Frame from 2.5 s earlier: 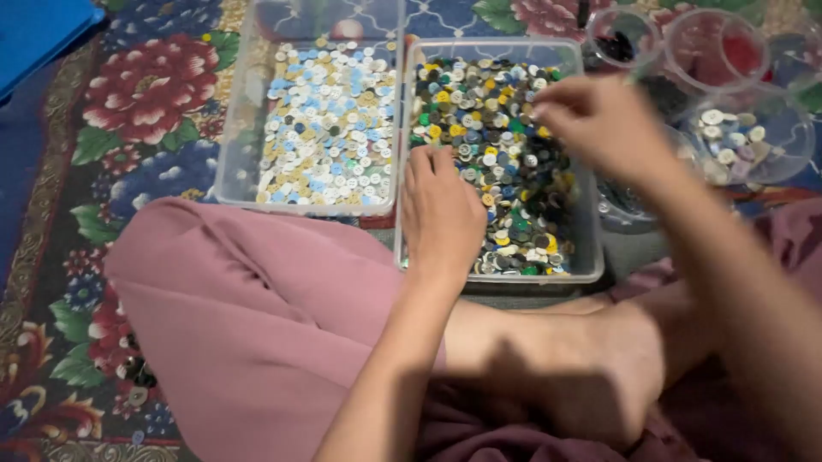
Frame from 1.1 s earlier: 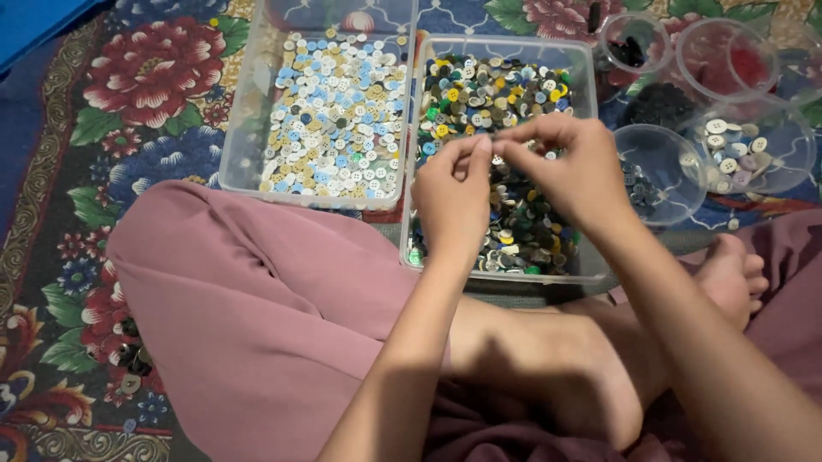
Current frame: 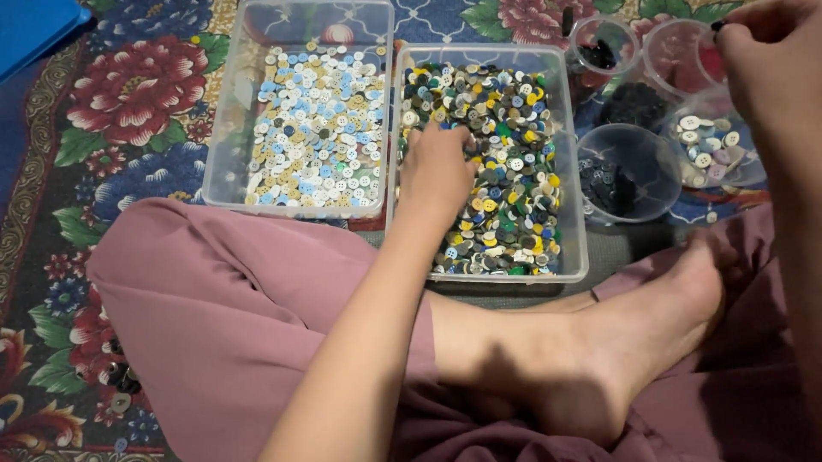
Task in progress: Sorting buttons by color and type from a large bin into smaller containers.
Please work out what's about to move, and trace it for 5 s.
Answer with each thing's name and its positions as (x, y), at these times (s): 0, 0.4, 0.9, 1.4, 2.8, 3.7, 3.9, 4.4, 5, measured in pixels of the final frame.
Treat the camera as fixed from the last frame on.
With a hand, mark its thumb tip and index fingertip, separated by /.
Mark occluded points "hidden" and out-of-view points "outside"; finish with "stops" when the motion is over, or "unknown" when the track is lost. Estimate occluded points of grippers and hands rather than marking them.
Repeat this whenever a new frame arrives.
dark button: hidden hidden hidden hidden hidden (463, 169) (551, 146) hidden hidden
left hand: (469, 166)/(467, 149) (440, 167)/(450, 172) (426, 201)/(421, 158) (406, 168)/(413, 164) (417, 144)/(426, 140) (439, 168)/(439, 158) (480, 165)/(499, 138) (537, 164)/(546, 152) (455, 157)/(455, 148)
right hand: (732, 30)/(732, 19) (674, 38)/(670, 38) (478, 170)/(469, 159) (446, 188)/(451, 184) (459, 172)/(455, 168) (475, 184)/(474, 183) (568, 161)/(569, 155) (727, 45)/(734, 24) (476, 153)/(473, 149)

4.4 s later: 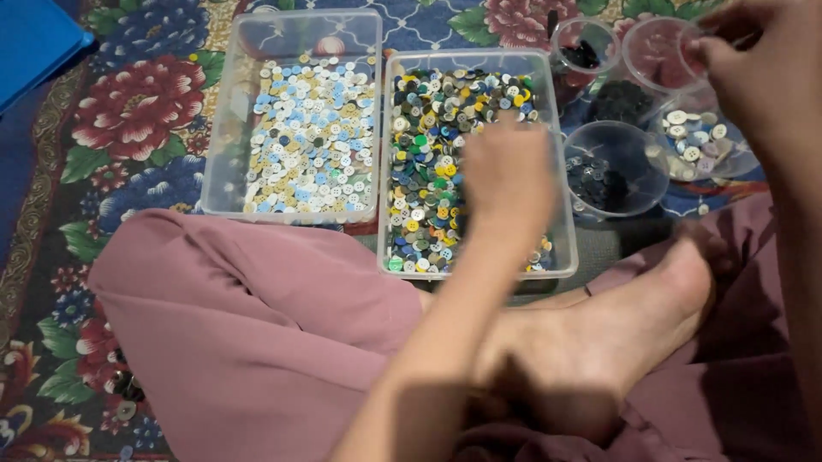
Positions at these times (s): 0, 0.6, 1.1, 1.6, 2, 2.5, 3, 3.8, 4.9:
left hand: (520, 164)/(528, 153) (442, 161)/(441, 152) (416, 140)/(419, 129) (409, 148)/(421, 135) (392, 150)/(407, 123) (404, 175)/(425, 165) (415, 187)/(431, 184) (421, 184)/(430, 178) (410, 173)/(418, 153)
right hand: (699, 43)/(704, 23) (462, 157)/(459, 153) (494, 142)/(490, 143) (503, 163)/(484, 153) (495, 158)/(494, 138) (463, 206)/(461, 193) (456, 211)/(456, 197) (634, 49)/(632, 51) (469, 179)/(464, 151)

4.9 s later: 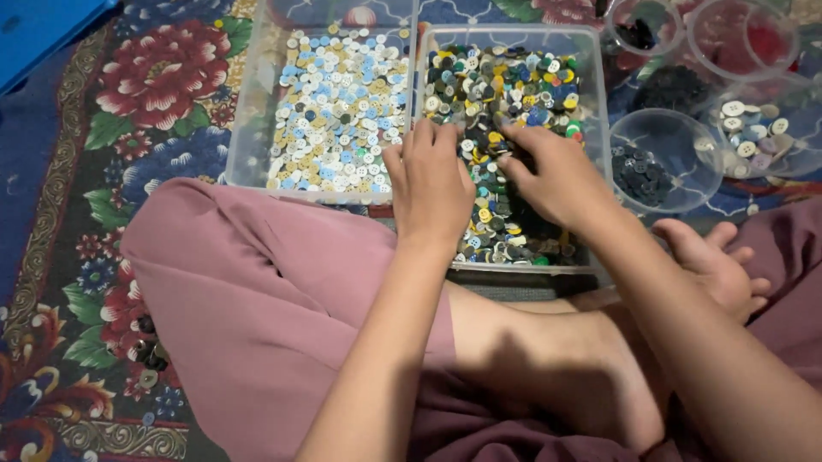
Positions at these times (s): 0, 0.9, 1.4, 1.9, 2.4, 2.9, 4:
left hand: (448, 155)/(458, 135) (479, 134)/(471, 127) (511, 127)/(510, 134) (496, 119)/(477, 118) (494, 125)/(479, 119) (482, 143)/(480, 135) (476, 129)/(472, 119)
right hand: (508, 164)/(503, 134) (511, 135)/(508, 127) (534, 136)/(529, 128) (623, 131)/(648, 95) (588, 145)/(588, 123) (580, 149)/(572, 137) (532, 128)/(531, 110)

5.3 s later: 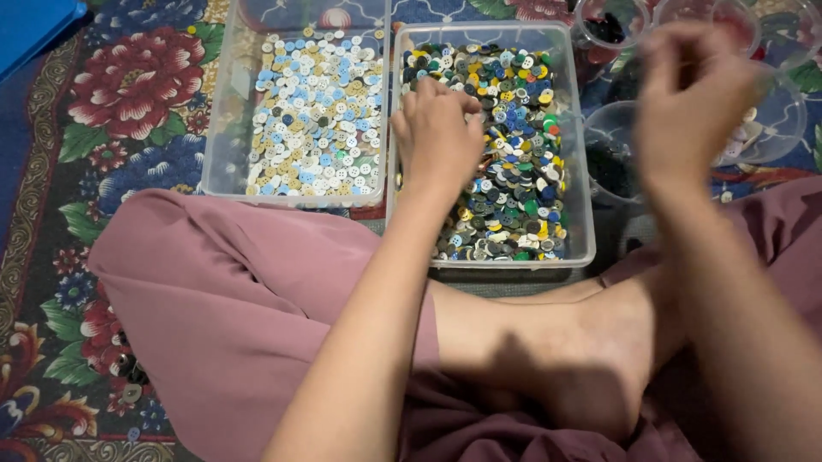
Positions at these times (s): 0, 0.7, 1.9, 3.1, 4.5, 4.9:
left hand: (470, 118)/(470, 112) (457, 139)/(473, 107) (440, 121)/(434, 115) (463, 117)/(448, 123) (448, 164)/(451, 159) (448, 143)/(438, 140)
right hand: (657, 40)/(657, 39) (565, 92)/(553, 76) (470, 143)/(479, 137) (521, 115)/(504, 108) (491, 155)/(478, 149) (487, 151)/(485, 147)

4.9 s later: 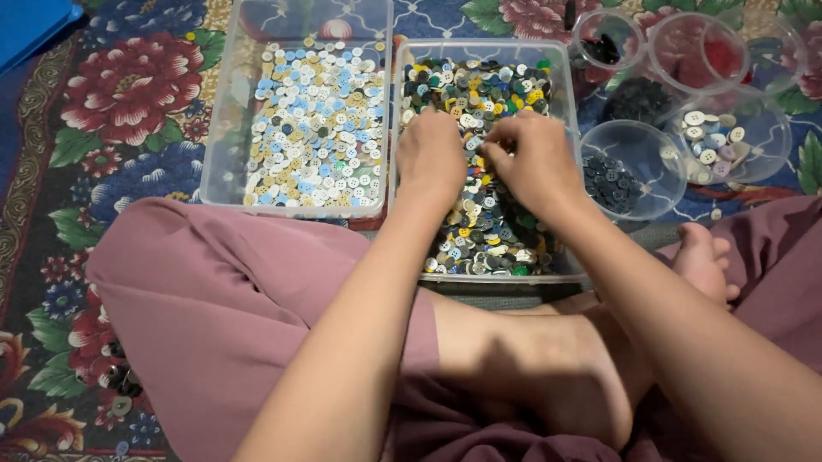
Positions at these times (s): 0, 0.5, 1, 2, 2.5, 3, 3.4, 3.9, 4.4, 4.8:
dark button: hidden hidden hidden hidden hidden hidden (454, 150) (621, 141) hidden hidden
left hand: (450, 142)/(441, 138) (473, 150)/(473, 148) (490, 163)/(491, 155) (412, 138)/(395, 126) (417, 156)/(417, 158) (421, 158)/(418, 167) (433, 144)/(432, 160) (424, 157)/(419, 158) (403, 109)/(396, 103) (414, 123)/(400, 113)
right hand: (489, 150)/(488, 146) (500, 141)/(498, 142) (518, 152)/(513, 149) (606, 150)/(632, 118) (507, 164)/(494, 153) (451, 162)/(446, 156) (464, 156)/(460, 150) (638, 145)/(636, 133) (684, 25)/(703, 5) (477, 154)/(469, 142)

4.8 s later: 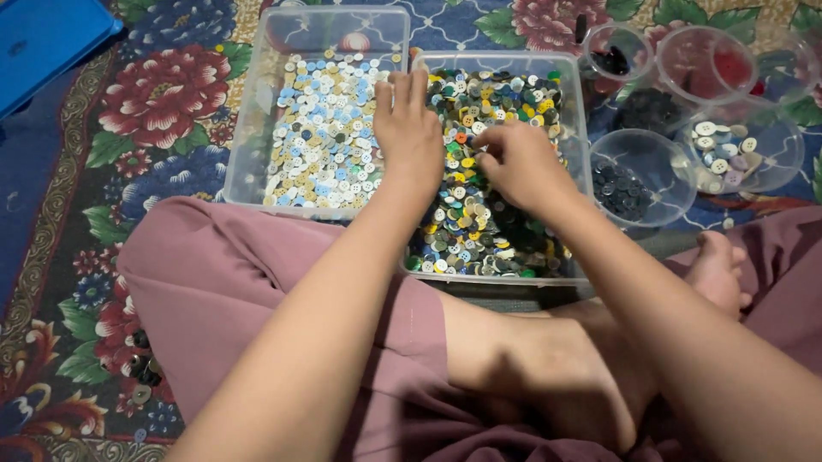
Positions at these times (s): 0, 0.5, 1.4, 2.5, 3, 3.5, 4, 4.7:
left hand: (425, 128)/(411, 119) (444, 137)/(437, 141) (531, 145)/(533, 140) (630, 159)/(633, 162) (444, 150)/(455, 144) (479, 112)/(475, 115) (495, 128)/(490, 141) (491, 149)/(484, 165)
right hand: (486, 159)/(479, 147) (466, 150)/(464, 145) (607, 142)/(625, 165) (780, 63)/(769, 58) (520, 145)/(511, 133) (525, 122)/(525, 131) (539, 117)/(531, 133) (566, 134)/(584, 139)

